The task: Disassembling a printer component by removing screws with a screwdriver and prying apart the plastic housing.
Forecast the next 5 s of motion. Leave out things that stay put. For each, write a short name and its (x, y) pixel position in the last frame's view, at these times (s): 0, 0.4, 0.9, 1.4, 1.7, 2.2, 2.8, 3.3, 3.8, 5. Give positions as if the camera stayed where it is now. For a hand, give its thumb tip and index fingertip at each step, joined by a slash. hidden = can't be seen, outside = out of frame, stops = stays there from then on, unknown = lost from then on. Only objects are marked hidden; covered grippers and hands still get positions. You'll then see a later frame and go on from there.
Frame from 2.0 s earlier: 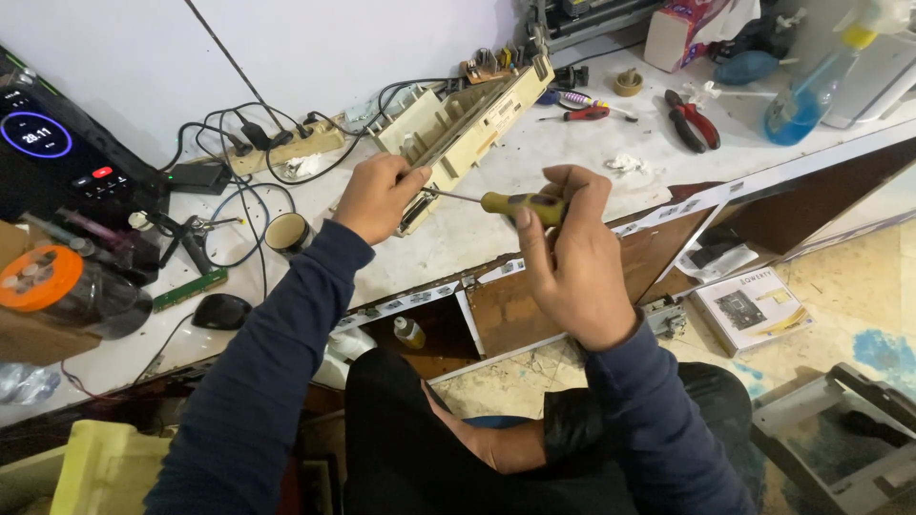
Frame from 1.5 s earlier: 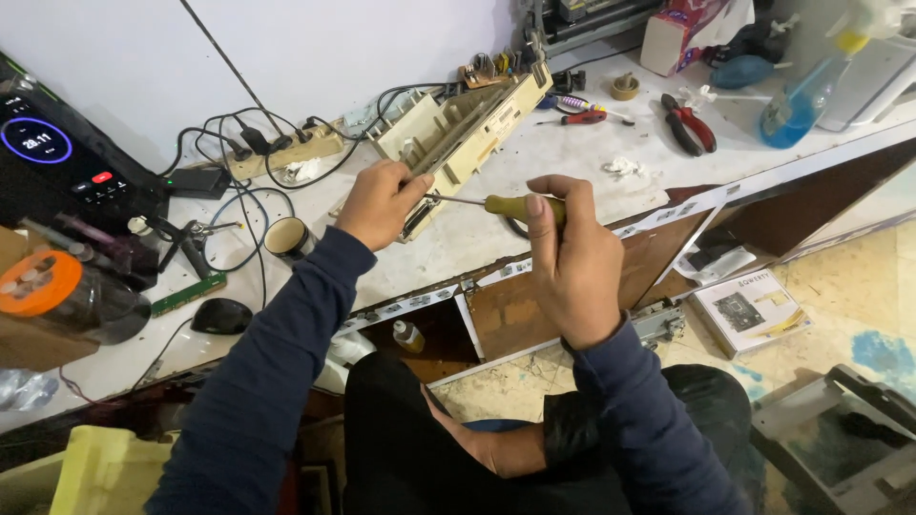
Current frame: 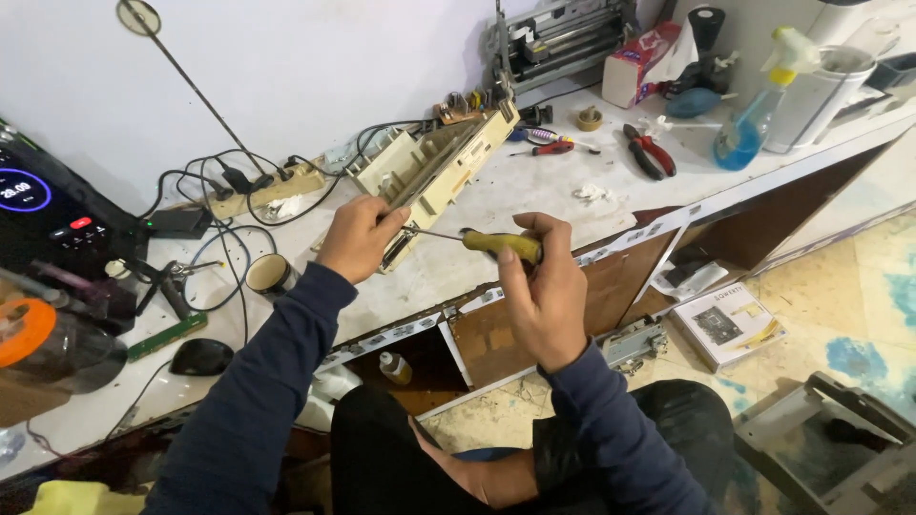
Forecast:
beige plastic printer housing: (432, 169) (432, 168) (431, 169) (433, 171) (433, 170) (431, 169) (430, 173) (428, 176) (409, 217) (431, 237)
yellow-handled screwdriver: (474, 240) (470, 238) (470, 239) (469, 238) (470, 240) (470, 242) (470, 246) (470, 256) (476, 339) (505, 340)
left hand: (405, 211)/(389, 230) (405, 210)/(387, 227) (402, 208)/(388, 228) (406, 212)/(389, 227) (406, 211)/(389, 227) (399, 210)/(386, 227) (399, 213)/(387, 231) (399, 215)/(387, 238) (425, 280)/(408, 287) (414, 296)/(414, 273)
right hand: (507, 250)/(522, 223) (487, 251)/(505, 229) (500, 247)/(515, 214) (502, 240)/(510, 221) (502, 250)/(507, 221) (504, 241)/(506, 229) (508, 244)/(509, 228) (509, 269)/(516, 239) (530, 352)/(512, 342) (513, 364)/(517, 344)

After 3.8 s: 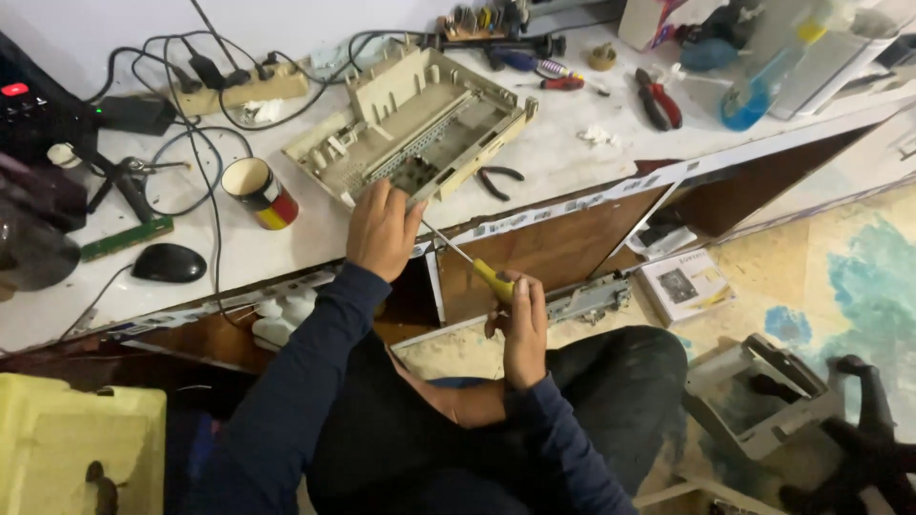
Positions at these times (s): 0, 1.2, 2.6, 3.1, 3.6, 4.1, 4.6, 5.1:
beige plastic printer housing: (412, 132) (432, 157) (393, 139) (366, 128) (365, 117) (367, 116) (352, 105) (326, 65)
yellow-handled screwdriver: (475, 265) (441, 260) (518, 149) (537, 153) stops
left hand: (422, 202)/(403, 209) (408, 219)/(411, 193) (343, 167)/(352, 163) (320, 156)/(310, 144) (325, 146)/(311, 129) (328, 147)/(311, 129) (301, 108)/(294, 110) (260, 77)/(258, 86)
right hand: (525, 284)/(506, 273) (505, 294)/(511, 276) (472, 173)/(475, 172) (357, 171)/(353, 168) (357, 157)/(355, 161) (350, 152)/(352, 160) (333, 133)/(337, 125) (306, 100)/(305, 97)

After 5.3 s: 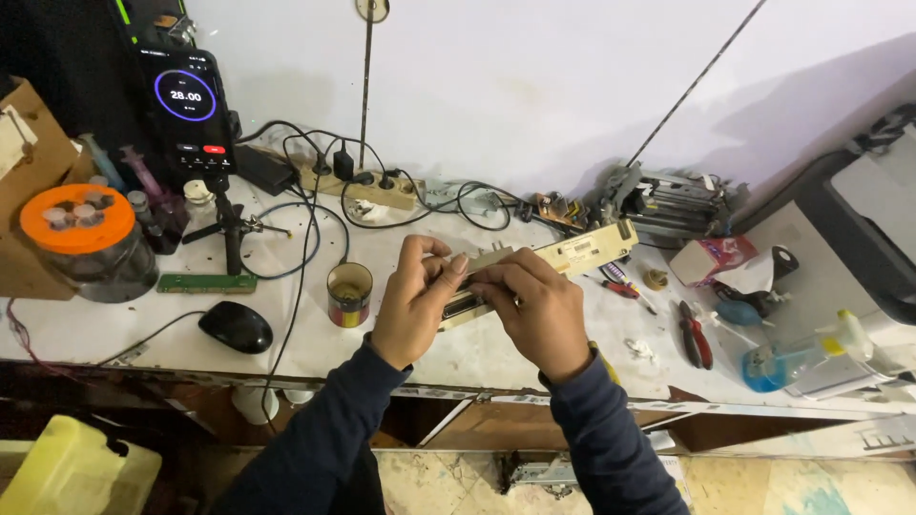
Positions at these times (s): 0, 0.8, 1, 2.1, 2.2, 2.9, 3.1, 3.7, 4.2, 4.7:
left hand: (460, 261)/(449, 259) (459, 244)/(450, 243) (457, 242)/(448, 242) (455, 232)/(446, 232) stops
right hand: (476, 281)/(479, 278) (467, 270)/(475, 268) (472, 268)/(476, 266) (466, 262)/(473, 260) stops

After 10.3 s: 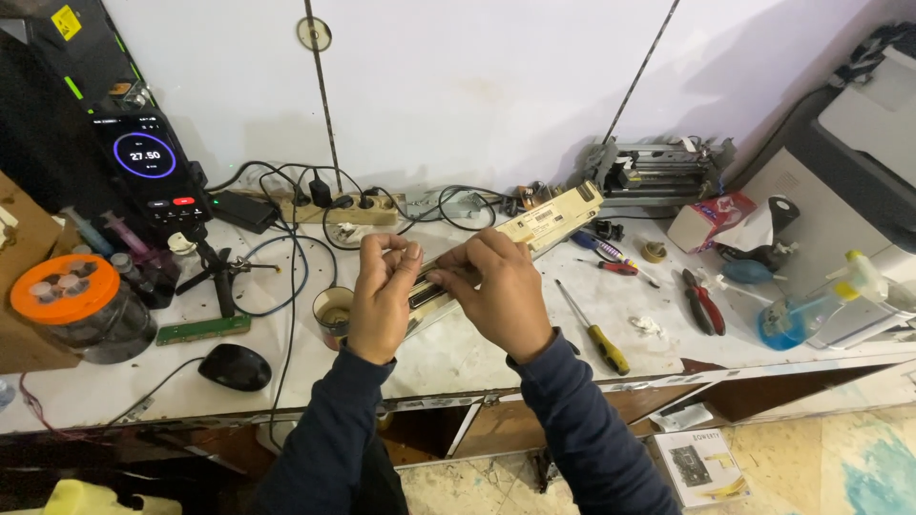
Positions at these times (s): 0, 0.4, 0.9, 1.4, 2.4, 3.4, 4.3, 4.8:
left hand: (414, 247)/(408, 250) (411, 245)/(409, 251) (413, 246)/(409, 249) (413, 246)/(409, 249) (412, 247)/(408, 250) (413, 238)/(404, 240) (362, 237)/(395, 245) (361, 230)/(390, 243)
right hand: (434, 276)/(446, 265) (436, 271)/(438, 268) (435, 272)/(441, 267) (441, 271)/(443, 266) (435, 274)/(445, 271) (465, 294)/(461, 289) (403, 285)/(407, 283) (409, 288)/(413, 281)

